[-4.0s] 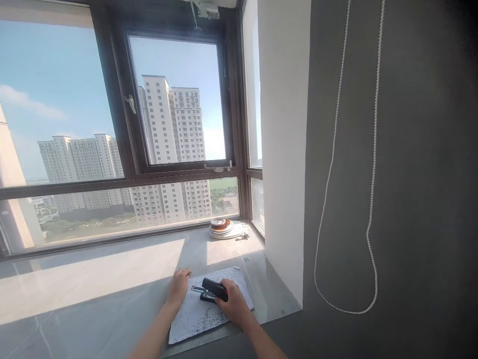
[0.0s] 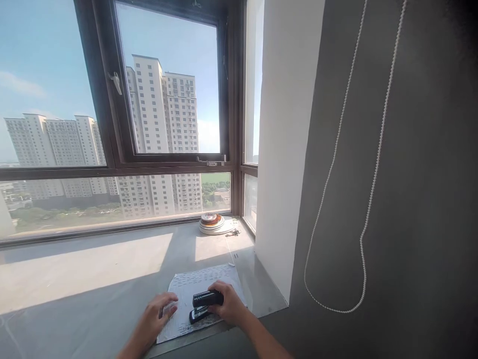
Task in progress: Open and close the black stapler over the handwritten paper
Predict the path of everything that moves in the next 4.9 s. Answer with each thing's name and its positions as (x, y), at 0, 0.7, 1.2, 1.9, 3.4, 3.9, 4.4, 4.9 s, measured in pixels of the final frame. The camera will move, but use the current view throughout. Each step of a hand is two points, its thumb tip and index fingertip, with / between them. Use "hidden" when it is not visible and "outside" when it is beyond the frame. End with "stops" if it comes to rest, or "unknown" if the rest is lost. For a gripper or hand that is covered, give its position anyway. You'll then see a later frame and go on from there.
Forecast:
black stapler: (206, 303) (206, 306) (170, 322) (213, 284) (191, 300) (191, 301) (153, 309) (185, 304)
handwritten paper: (200, 301) (200, 301) (162, 319) (156, 314) (160, 324) (144, 336) (141, 335) (171, 312)
left hand: (176, 303)/(178, 302) (141, 305)/(147, 296) (150, 308)/(154, 294) (151, 309)/(155, 295) (157, 317)/(160, 298) (156, 318)/(160, 299) (154, 316)/(158, 298) (148, 307)/(156, 298)
right hand: (209, 311)/(207, 295) (217, 312)/(217, 298) (184, 322)/(185, 306) (234, 278)/(235, 270) (218, 293)/(213, 282) (229, 286)/(221, 273) (202, 287)/(195, 273) (208, 298)/(207, 283)

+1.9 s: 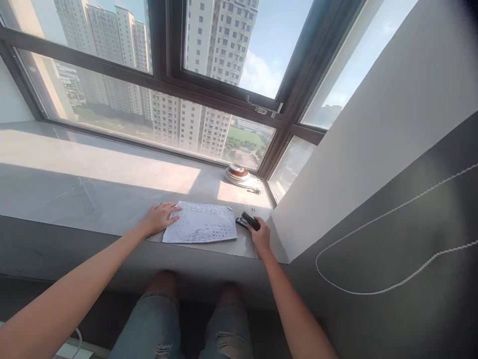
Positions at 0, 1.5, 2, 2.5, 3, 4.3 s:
black stapler: (249, 221) (233, 225) (228, 226) (205, 219) (228, 226) (219, 212)
handwritten paper: (201, 222) (204, 231) (191, 233) (189, 232) (214, 226) (214, 226)
left hand: (179, 216)/(182, 209) (183, 223)/(186, 212) (183, 223)/(185, 212) (182, 222)/(185, 211) (177, 214)/(183, 211) (168, 212)/(176, 209)
right hand: (248, 223)/(251, 218) (234, 228)/(231, 219) (243, 227)/(239, 215) (223, 219)/(220, 206) (225, 228)/(226, 217) (242, 215)/(241, 206)

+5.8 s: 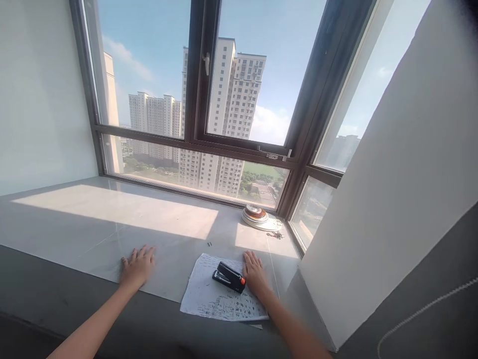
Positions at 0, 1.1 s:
right hand: (245, 266)/(243, 254) (255, 266)/(254, 258)

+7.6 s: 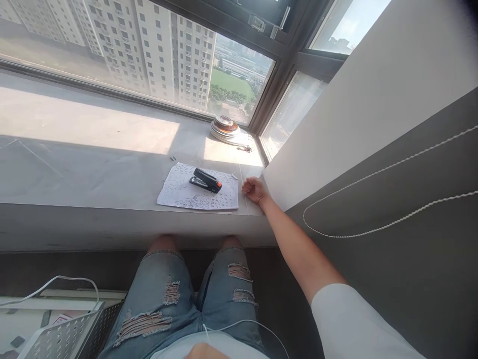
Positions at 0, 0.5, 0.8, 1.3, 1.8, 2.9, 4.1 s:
right hand: (245, 180)/(255, 185) (245, 179)/(255, 185) (245, 179)/(255, 185) (245, 180)/(255, 185) (245, 180)/(255, 185) (244, 180)/(254, 186) (203, 187)/(205, 180)

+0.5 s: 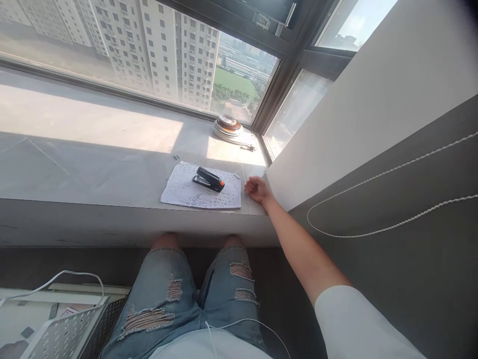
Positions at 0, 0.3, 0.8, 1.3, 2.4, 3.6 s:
right hand: (248, 179)/(258, 185) (248, 178)/(258, 184) (248, 179)/(258, 185) (248, 179)/(258, 185) (247, 179)/(257, 185) (206, 185)/(208, 179)

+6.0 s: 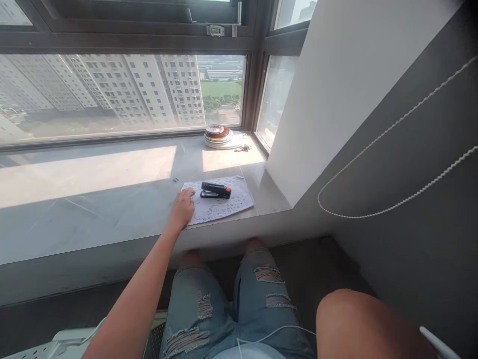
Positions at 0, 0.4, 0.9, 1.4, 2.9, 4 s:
black stapler: (216, 190) (216, 190) (211, 192) (209, 194) (211, 194) (177, 198)
left hand: (191, 201)/(196, 195) (190, 201)/(196, 195) (199, 201)/(196, 194) (189, 196)/(192, 205) (200, 204)/(195, 193) (166, 193)/(174, 191)

